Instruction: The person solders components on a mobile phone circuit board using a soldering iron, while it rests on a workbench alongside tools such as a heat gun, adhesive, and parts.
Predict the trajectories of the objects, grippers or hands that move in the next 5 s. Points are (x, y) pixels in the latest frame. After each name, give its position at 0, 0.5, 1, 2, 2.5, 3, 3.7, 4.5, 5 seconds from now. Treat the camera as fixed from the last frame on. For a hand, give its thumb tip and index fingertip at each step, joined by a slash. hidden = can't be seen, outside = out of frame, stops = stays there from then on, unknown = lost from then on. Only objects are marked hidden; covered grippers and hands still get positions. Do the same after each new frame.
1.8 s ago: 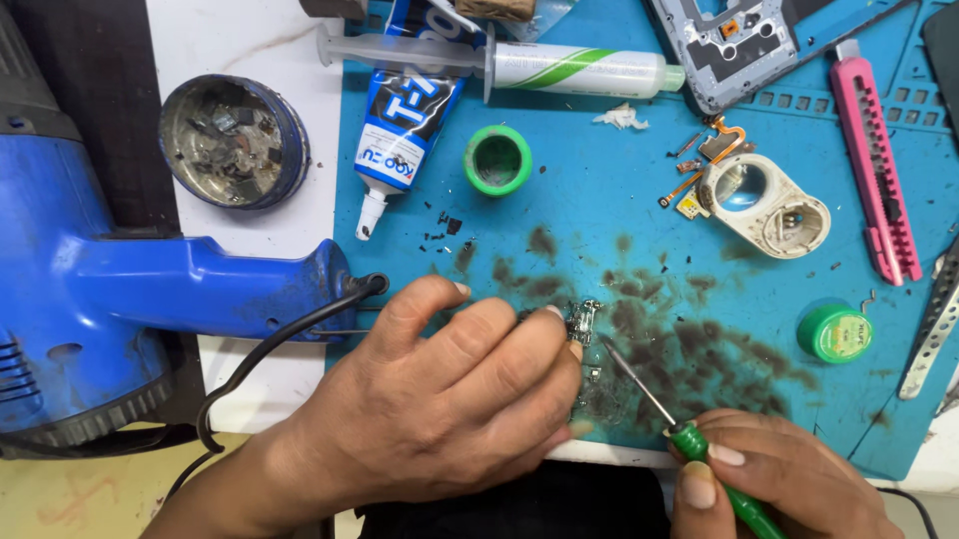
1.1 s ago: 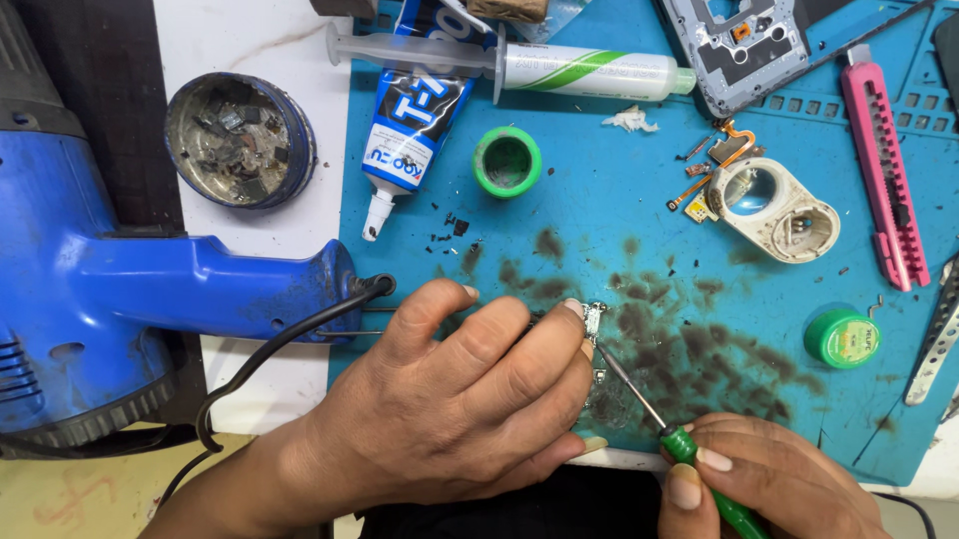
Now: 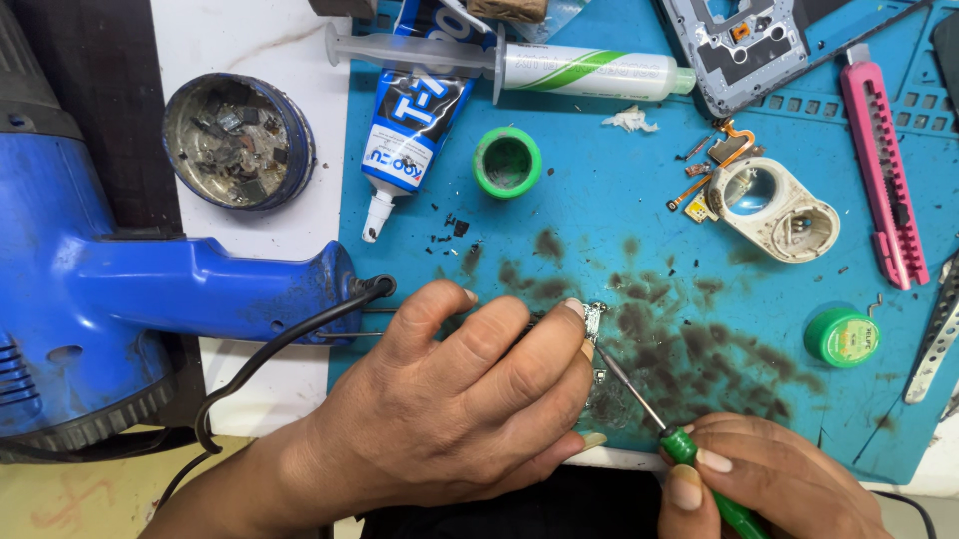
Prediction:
green-handled soldering iron: (682, 448) (679, 445) (682, 446) (683, 447) (680, 445) (680, 443) (734, 448) hidden hidden
phone circuit board: (590, 335) (590, 336) (590, 336) (591, 336) (590, 336) (592, 341) (594, 348) (570, 426) (578, 385)
right hand: (679, 450)/(722, 443) (678, 446)/(722, 442) (680, 448)/(717, 440) (679, 449)/(725, 442) (680, 448)/(724, 444) (680, 447)/(721, 440) (718, 466)/(763, 451) outside outside

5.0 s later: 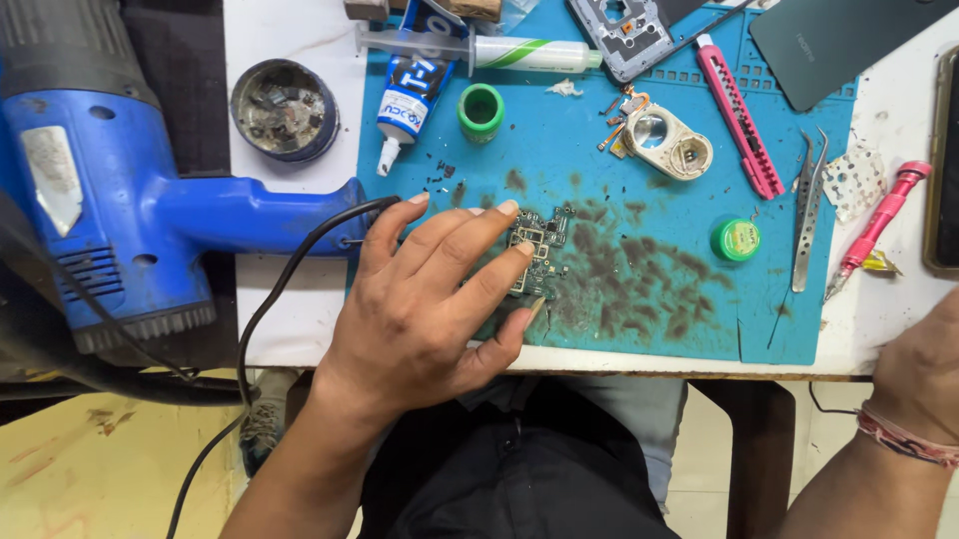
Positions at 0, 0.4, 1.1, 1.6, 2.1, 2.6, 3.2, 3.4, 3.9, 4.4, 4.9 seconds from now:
green-handled soldering iron: hidden hidden hidden hidden hidden hidden hidden (818, 305) (691, 310) (673, 319) (669, 318)
phone circuit board: (532, 252) (531, 246) (532, 244) (565, 248) (562, 245) (563, 248) (563, 253) (563, 253) (551, 255) (545, 250) (558, 248)
left hand: (523, 310)/(521, 251) (521, 308)/(521, 248) (524, 309)/(524, 246) (551, 306)/(550, 246) (550, 306)/(550, 251) (551, 309)/(552, 257) (544, 307)/(551, 268) (542, 311)/(552, 275) (538, 311)/(540, 290) (551, 312)/(539, 279) (536, 315)/(558, 240)
right hand: (903, 278)/(903, 257) (889, 270)/(902, 247) (886, 241)/(895, 221) (882, 248)/(870, 227) (892, 255)/(887, 245) (896, 253)/(889, 234) (885, 264)/(871, 256) (792, 327)/(811, 292) (679, 345)/(707, 293) (668, 324)/(694, 312) (658, 319)/(686, 313)

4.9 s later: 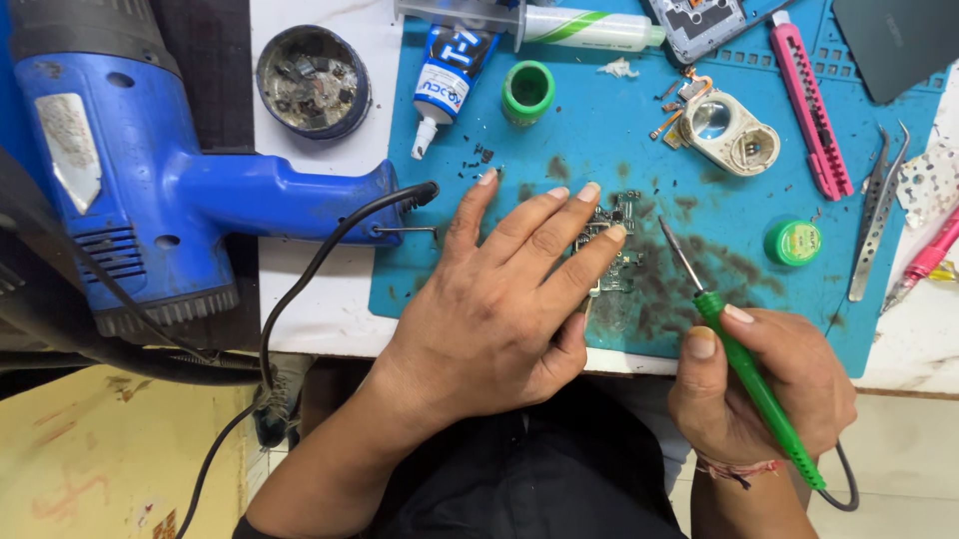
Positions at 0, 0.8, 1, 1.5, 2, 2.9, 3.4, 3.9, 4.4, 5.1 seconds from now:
green-handled soldering iron: (721, 325) (720, 349) (714, 344) (711, 343) (707, 340) (706, 343) (717, 350) stops
left hand: (578, 314)/(611, 235) (598, 294)/(598, 242) (596, 293)/(593, 261) stops
right hand: (709, 326)/(741, 321) (728, 342)/(756, 339) (724, 338)/(752, 338) (715, 337)/(740, 339) (710, 333)/(738, 337) (710, 337)/(740, 340) (720, 346)/(745, 346) stops

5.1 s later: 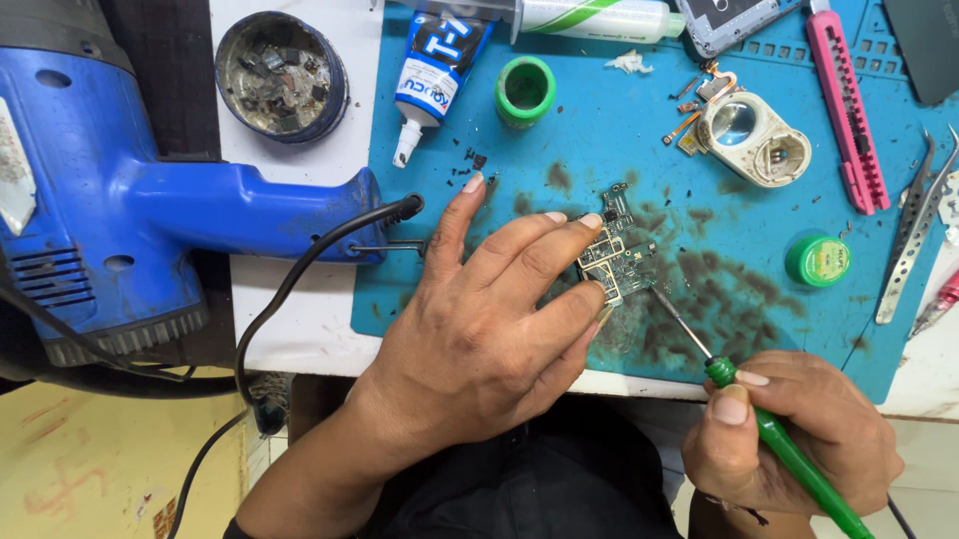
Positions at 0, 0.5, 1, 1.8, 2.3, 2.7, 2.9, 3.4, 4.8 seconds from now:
green-handled soldering iron: (728, 380) (726, 379) (735, 386) (865, 385) (743, 370) (739, 369) (749, 377) (751, 358) (728, 311)
left hand: (595, 329)/(593, 292) (597, 327)/(593, 291) (600, 326)/(596, 290) (604, 316)/(602, 255) (603, 322)/(601, 258) (605, 320)/(603, 254) (603, 322)/(606, 239) (595, 325)/(601, 247) (590, 325)/(594, 250)
right hand: (738, 377)/(762, 385) (735, 372)/(761, 380) (744, 383)/(767, 383) (821, 385)/(826, 375) (738, 373)/(776, 382) (734, 370)/(769, 379) (740, 376)/(782, 379) (749, 362)/(780, 361) (719, 322)/(742, 302)

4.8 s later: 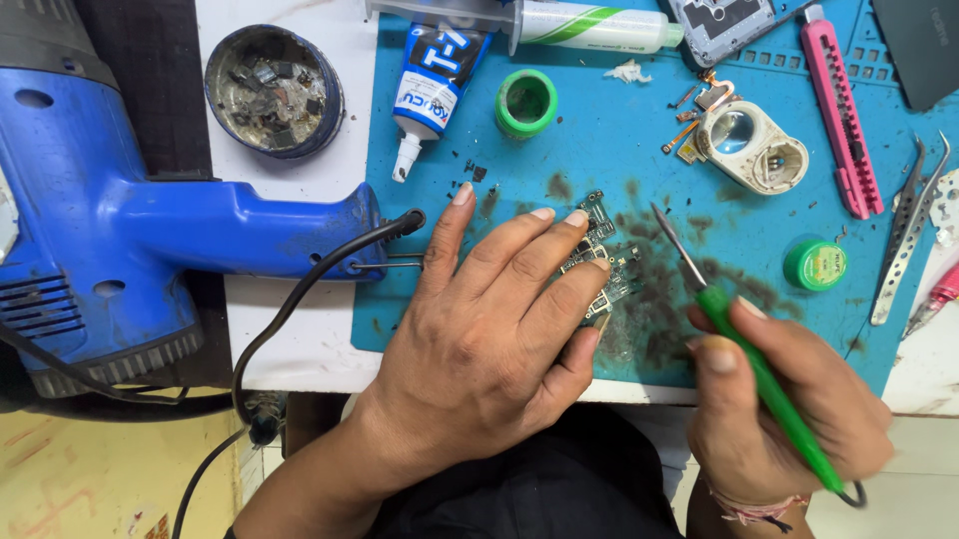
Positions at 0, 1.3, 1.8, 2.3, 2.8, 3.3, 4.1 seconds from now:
green-handled soldering iron: (724, 320) (715, 376) (713, 377) (714, 377) (712, 377) (709, 386) (707, 385)
left hand: (590, 339)/(593, 265) (589, 336)/(583, 285) (589, 335)/(583, 286) unknown
right hand: (715, 332)/(737, 311) (725, 392)/(748, 395) (726, 387)/(746, 385) (726, 389)/(746, 386) (725, 387)/(744, 384) (715, 400)/(740, 391) (713, 397)/(740, 389)

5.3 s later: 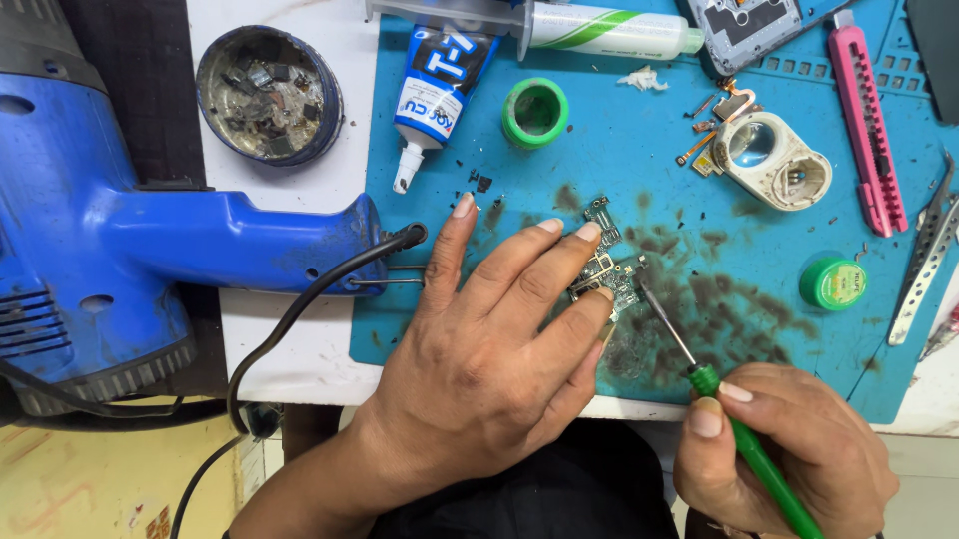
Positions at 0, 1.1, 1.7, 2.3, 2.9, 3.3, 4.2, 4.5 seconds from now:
green-handled soldering iron: (710, 388) (700, 391) (715, 396) (753, 318) (761, 314) (767, 334) (835, 358) (848, 363)
phone circuit board: (605, 273) (605, 267) (606, 267) (602, 271) (601, 284) (584, 280) (593, 282) (604, 280)
left hand: (597, 350)/(596, 296) (595, 348)/(597, 294) (594, 349)/(598, 297) (581, 380)/(602, 318) (586, 371)/(593, 344) (586, 418)/(581, 396) (591, 369)/(603, 317) (599, 350)/(610, 284)
right hand: (709, 387)/(749, 385) (700, 391)/(734, 388) (711, 398)/(746, 393) (749, 355)/(773, 337) (768, 332)/(798, 324) (773, 342)/(796, 345) (799, 364)/(826, 369) (809, 371)/(838, 377)

